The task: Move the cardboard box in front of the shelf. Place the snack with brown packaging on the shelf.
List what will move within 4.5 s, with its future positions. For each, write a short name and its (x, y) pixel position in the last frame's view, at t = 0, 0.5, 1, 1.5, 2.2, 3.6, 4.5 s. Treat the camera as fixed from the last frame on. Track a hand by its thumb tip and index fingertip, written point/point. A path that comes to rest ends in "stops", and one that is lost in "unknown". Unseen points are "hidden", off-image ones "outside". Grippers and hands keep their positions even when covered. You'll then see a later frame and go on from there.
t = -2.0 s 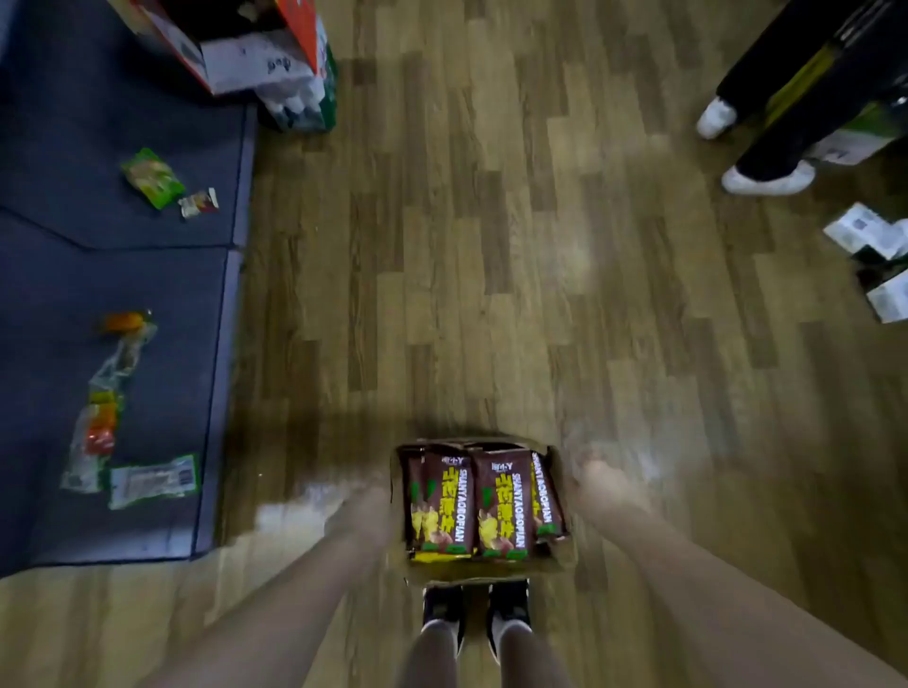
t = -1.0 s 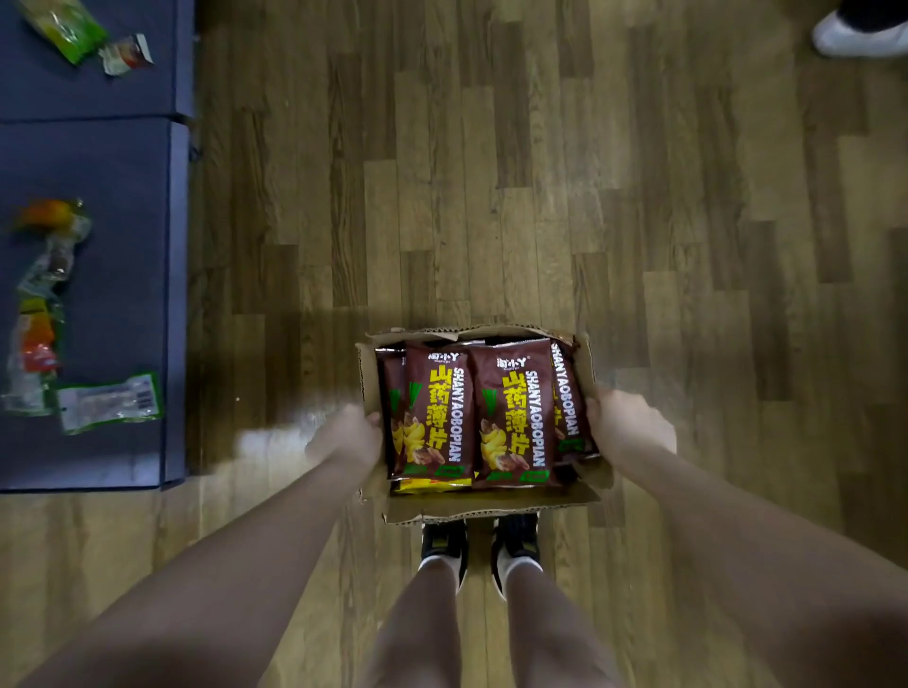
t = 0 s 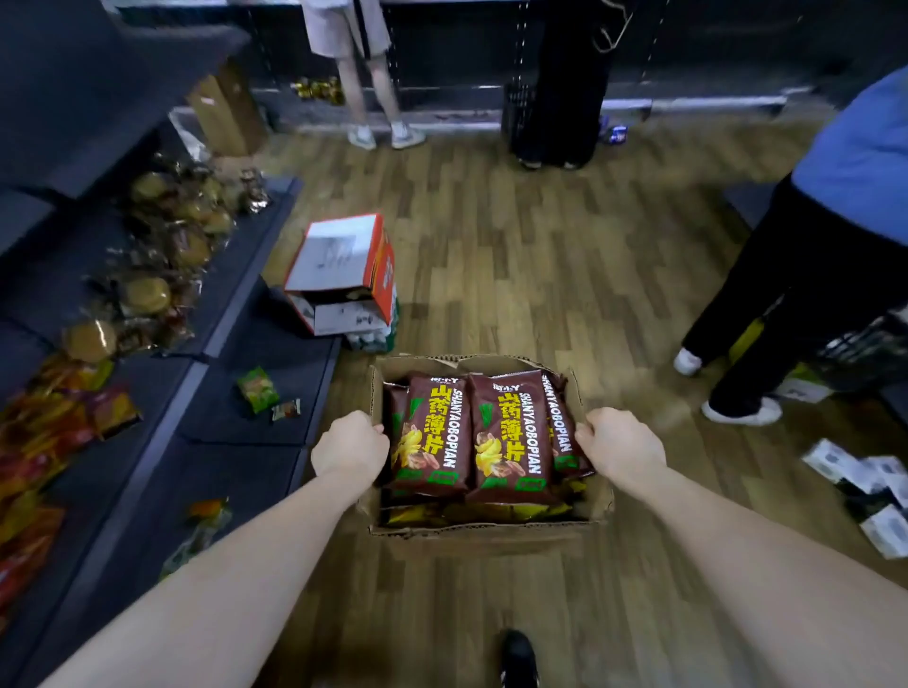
open cardboard box: (488, 454) (501, 297) (437, 208) (411, 155) (344, 148) (313, 169) (313, 177)
left hand: (373, 422)/(367, 433) (390, 279)/(382, 293) (347, 188)/(343, 197) (329, 151)/(328, 158) (281, 162)/(286, 166) (288, 190)/(283, 202) (285, 171)/(259, 172)
right hand: (588, 421)/(597, 444) (591, 247)/(602, 263) (513, 166)/(520, 176) (460, 114)/(468, 120) (367, 111)/(376, 117) (316, 140)/(324, 137) (298, 137)/(290, 140)

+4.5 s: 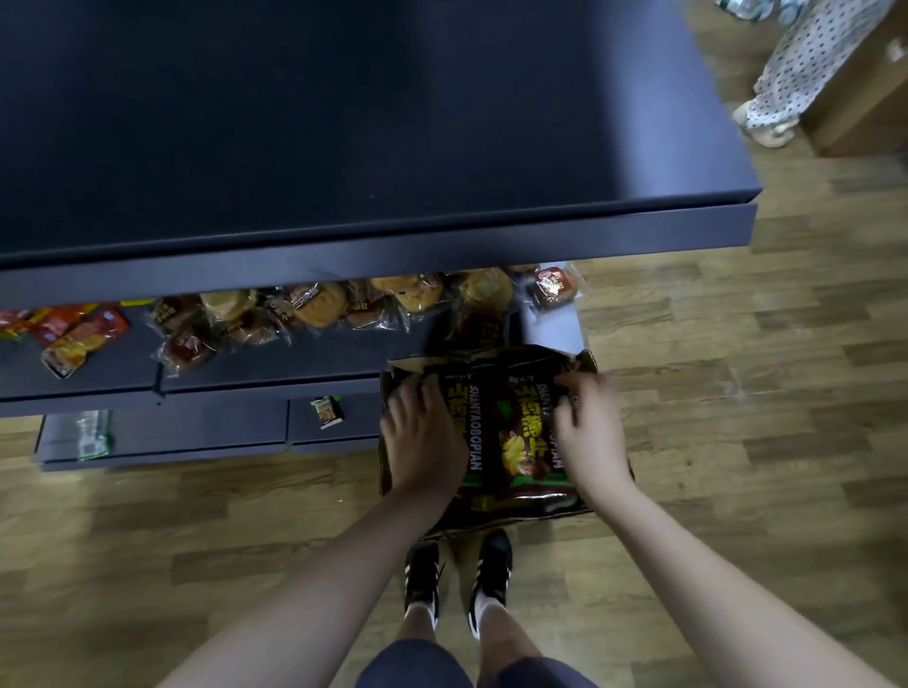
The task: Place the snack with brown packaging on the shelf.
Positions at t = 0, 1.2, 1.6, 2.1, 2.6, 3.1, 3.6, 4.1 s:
brown snack bag: (457, 433) (451, 420) (438, 424) (410, 387) (323, 323) (106, 135) outside outside
brown snack bag: (528, 430) (523, 418) (530, 413) (522, 379) (479, 311) (320, 141) outside outside
left hand: (443, 420)/(425, 370) (479, 441)/(479, 386) (461, 433)/(475, 389) (416, 432)/(436, 376) (322, 408)/(333, 351) (107, 207)/(34, 100) outside outside
right hand: (567, 404)/(560, 383) (492, 421)/(494, 370) (516, 414)/(505, 374) (497, 403)/(495, 350) (465, 376)/(452, 298) (230, 144)/(195, 25) outside outside

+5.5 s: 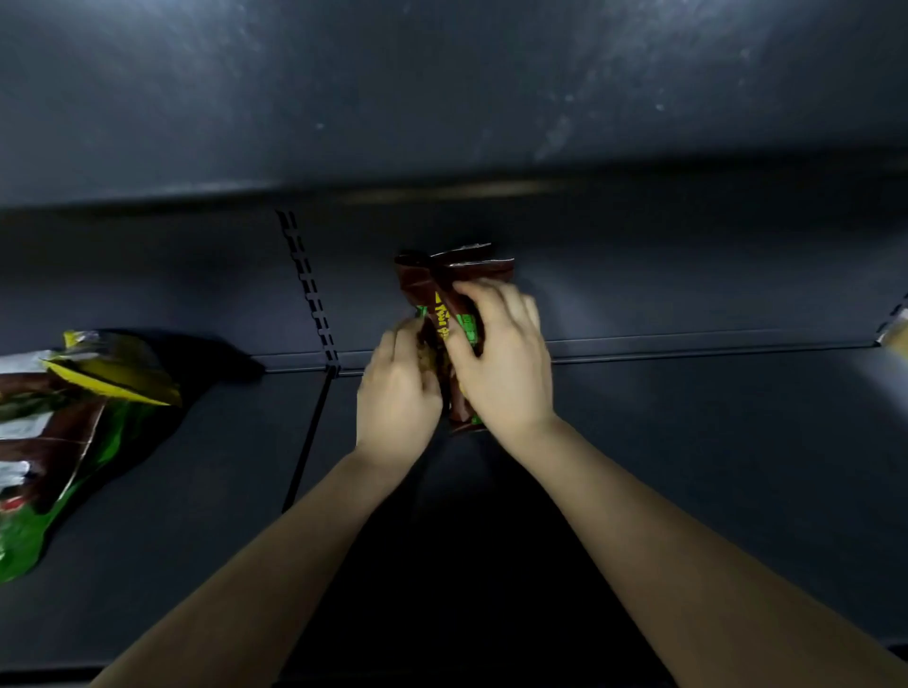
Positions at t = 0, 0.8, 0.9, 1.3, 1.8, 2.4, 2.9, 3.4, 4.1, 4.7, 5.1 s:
brown snack bag: (433, 305) (443, 295) (443, 294) (444, 283) (442, 266) stops
brown snack bag: (468, 338) (446, 348) (449, 347) (449, 339) (503, 423) stops
left hand: (412, 371)/(421, 320) (431, 334)/(432, 337) (452, 348)/(436, 337) (478, 372)/(418, 322) (422, 380)/(403, 359) (762, 559)/(728, 529) outside outside outside outside outside
right hand: (456, 322)/(459, 280) (432, 361)/(488, 301) (426, 394)/(454, 333) (433, 401)/(466, 336) (493, 407)/(508, 365) (855, 580)/(819, 496) outside outside outside outside outside

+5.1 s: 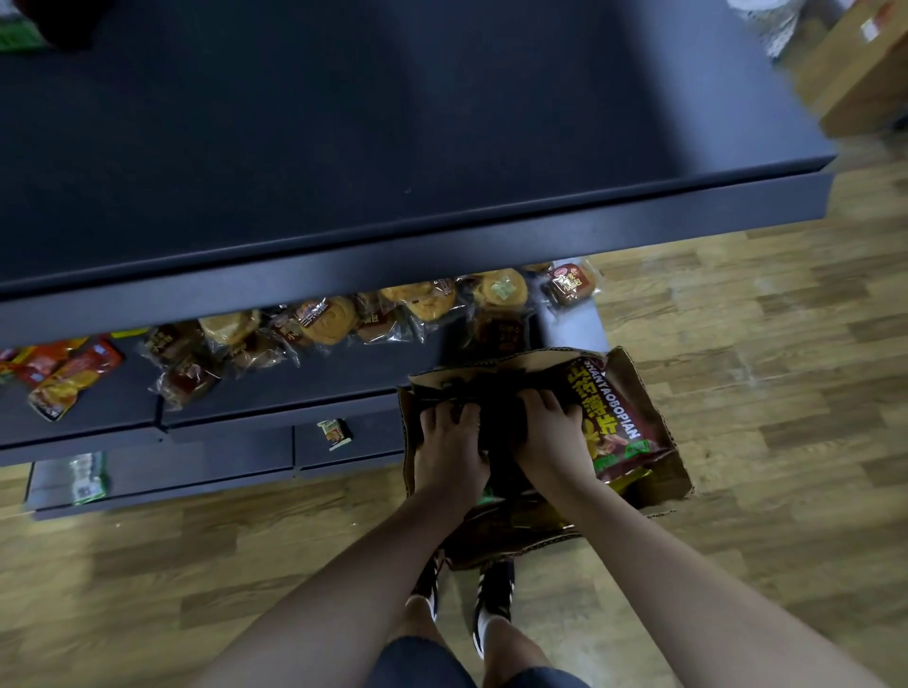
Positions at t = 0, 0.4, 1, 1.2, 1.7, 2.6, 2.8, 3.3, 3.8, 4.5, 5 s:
brown snack bag: (457, 440) (455, 427) (459, 443) (457, 443) (458, 446) (443, 433) (422, 426) (166, 407) outside outside outside
brown snack bag: (532, 433) (540, 427) (535, 438) (528, 437) (525, 438) (533, 433) (536, 418) (454, 343) (33, 12) outside outside
left hand: (483, 448)/(473, 398) (476, 436)/(473, 376) (483, 451)/(478, 399) (491, 458)/(476, 400) (491, 460)/(478, 401) (464, 438)/(465, 379) (442, 449)/(440, 376) (241, 394)/(162, 284) outside outside outside
right hand: (519, 427)/(524, 389) (521, 417)/(526, 387) (512, 448)/(513, 404) (494, 465)/(510, 398) (495, 444)/(501, 397) (514, 431)/(508, 386) (527, 431)/(519, 365) (420, 345)/(413, 211) outside outside outside

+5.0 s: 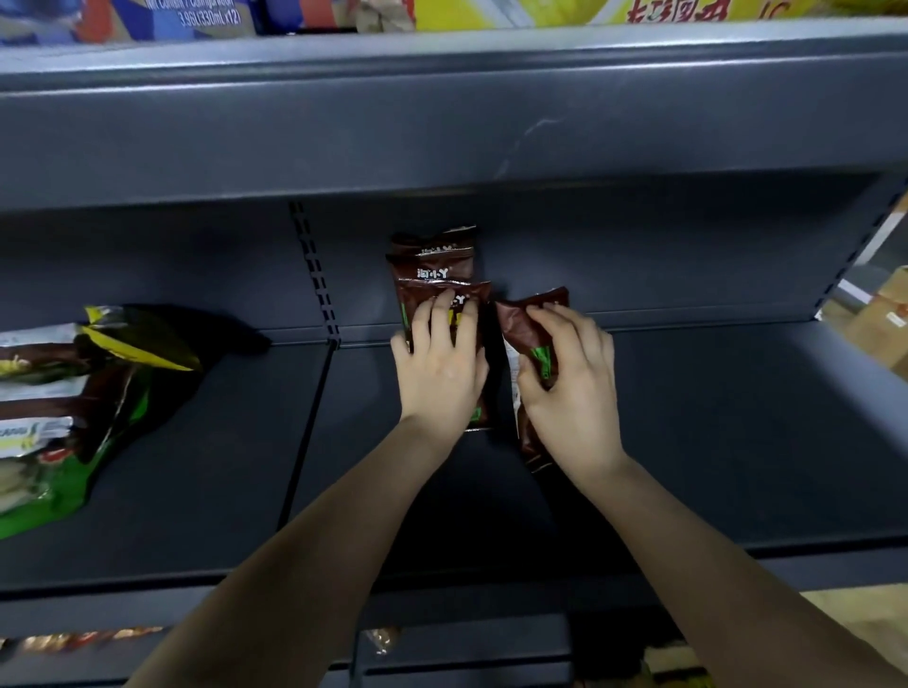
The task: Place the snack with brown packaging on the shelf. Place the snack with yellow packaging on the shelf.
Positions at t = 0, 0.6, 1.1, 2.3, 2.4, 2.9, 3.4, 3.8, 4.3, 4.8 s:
brown snack bag: (447, 349) (433, 330) (427, 303) (437, 294) (436, 293) (438, 291) (440, 289) (448, 300) (448, 300) hidden
brown snack bag: (535, 372) (460, 381) (443, 376) (444, 377) (447, 376) (449, 373) (449, 369) (445, 388) stops
left hand: (472, 355)/(461, 309) (407, 381)/(401, 349) (426, 382)/(424, 352) (476, 430)/(426, 330) (477, 438)/(420, 326) (469, 444)/(422, 343) (477, 441)/(425, 356) (431, 471)/(415, 437) outside/(860, 654) outside
right hand: (524, 359)/(531, 310) (440, 366)/(455, 316) (439, 368)/(475, 313) (438, 376)/(448, 338) (435, 369)/(450, 329) (442, 411)/(460, 359) (443, 411)/(451, 378) (583, 450)/(571, 421) outside outside

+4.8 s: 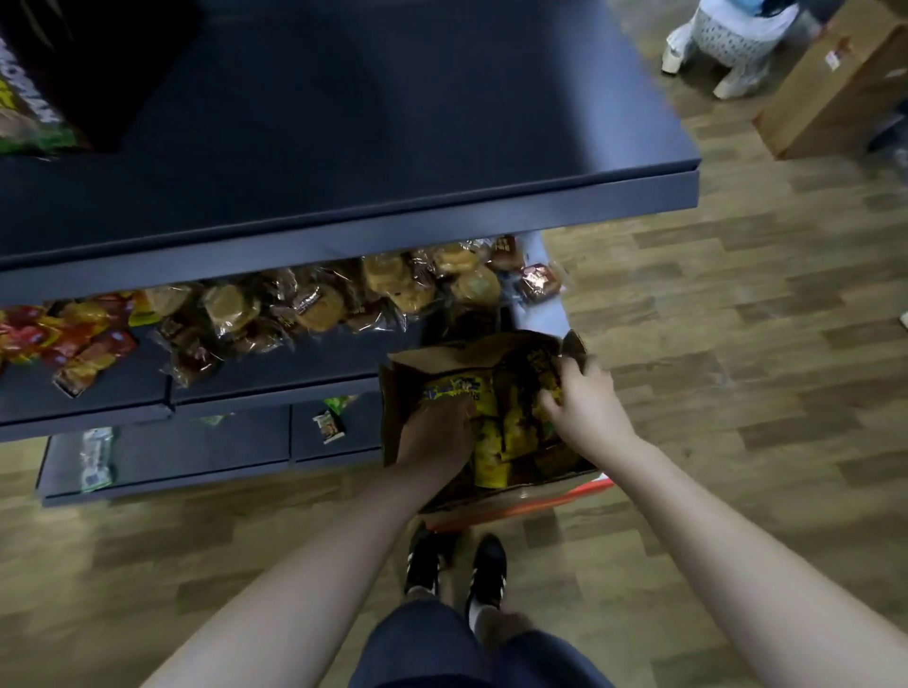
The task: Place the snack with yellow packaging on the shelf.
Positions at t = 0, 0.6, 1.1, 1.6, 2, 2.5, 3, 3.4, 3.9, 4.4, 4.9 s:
brown snack bag: (546, 390) (524, 391) (453, 427) (443, 422) (443, 421) (438, 418) (439, 418) (437, 420) (426, 406) (415, 362) (365, 336)
yellow snack bag: hidden hidden (510, 395) (515, 408) (521, 405) (498, 409) (492, 410) (495, 408) (503, 394) (509, 352) (511, 328)
left hand: (464, 415)/(473, 405) (469, 424)/(460, 417) (463, 402)/(437, 407) (481, 430)/(455, 379) (467, 428)/(459, 380) (468, 418)/(447, 375) (470, 435)/(453, 379) (461, 427)/(451, 379) (447, 411)/(448, 367) (428, 393)/(430, 339) (394, 354)/(387, 289)
right hand: (544, 393)/(562, 367) (513, 411)/(549, 359) (475, 432)/(473, 421) (497, 418)/(515, 375) (519, 401)/(528, 369) (484, 415)/(486, 377) (479, 415)/(482, 377) (479, 407)/(485, 372) (493, 392)/(499, 349) (493, 374)/(504, 311) (486, 321)/(498, 240)

